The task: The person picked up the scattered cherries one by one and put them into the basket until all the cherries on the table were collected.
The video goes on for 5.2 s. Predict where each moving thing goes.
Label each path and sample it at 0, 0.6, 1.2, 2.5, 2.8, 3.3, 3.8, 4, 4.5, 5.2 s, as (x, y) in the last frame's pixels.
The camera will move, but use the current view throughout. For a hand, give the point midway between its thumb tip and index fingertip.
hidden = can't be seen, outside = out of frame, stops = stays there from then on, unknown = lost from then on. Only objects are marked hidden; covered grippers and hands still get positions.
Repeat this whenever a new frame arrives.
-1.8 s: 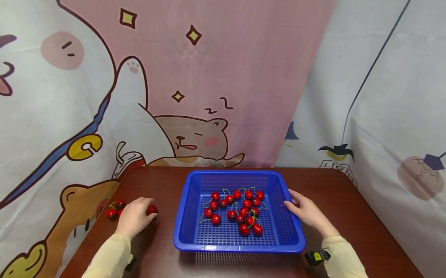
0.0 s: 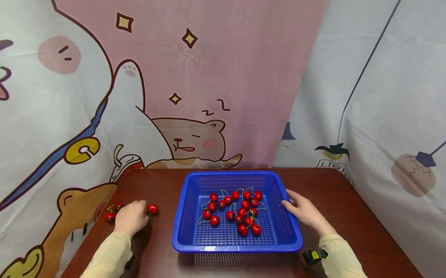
pair of red cherries: (150, 209) (166, 183) (205, 182) (222, 227) stops
left hand: (143, 217) (156, 182) (198, 177) (224, 216) (220, 205) (192, 183) (164, 185) (155, 191) (133, 206) (123, 222)

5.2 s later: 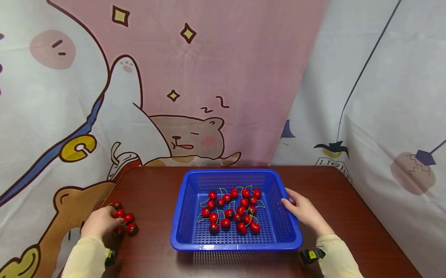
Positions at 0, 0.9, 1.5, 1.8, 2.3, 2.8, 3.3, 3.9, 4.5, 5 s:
pair of red cherries: (125, 215) (125, 210) (159, 182) (183, 176) (221, 181) (238, 205) (234, 224) (229, 234) stops
left hand: (120, 221) (117, 215) (151, 186) (177, 178) (215, 181) (234, 201) (233, 219) (230, 229) (233, 213) (212, 184)

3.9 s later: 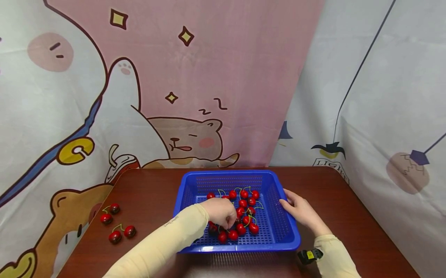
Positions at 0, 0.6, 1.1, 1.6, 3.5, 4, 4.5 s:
pair of red cherries: (123, 233) (123, 233) (123, 233) hidden (124, 231) (124, 231) (139, 213)
left hand: (229, 230) (232, 214) (211, 186) (177, 184) (120, 223) (120, 224) unknown

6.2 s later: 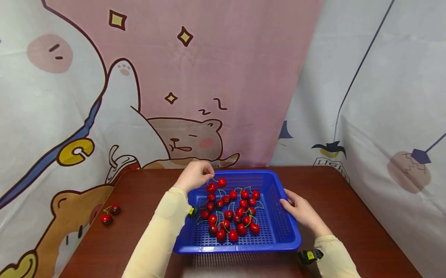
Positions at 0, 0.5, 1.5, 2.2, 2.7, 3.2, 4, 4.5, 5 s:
pair of red cherries: (217, 185) (214, 204) (222, 208) stops
left hand: (215, 177) (221, 194) (214, 185) (157, 169) (123, 188) (108, 194) unknown

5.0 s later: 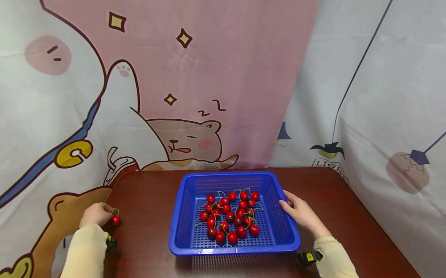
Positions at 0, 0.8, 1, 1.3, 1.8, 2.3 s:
pair of red cherries: hidden (152, 179) (168, 175) (194, 176) (225, 191) (236, 203)

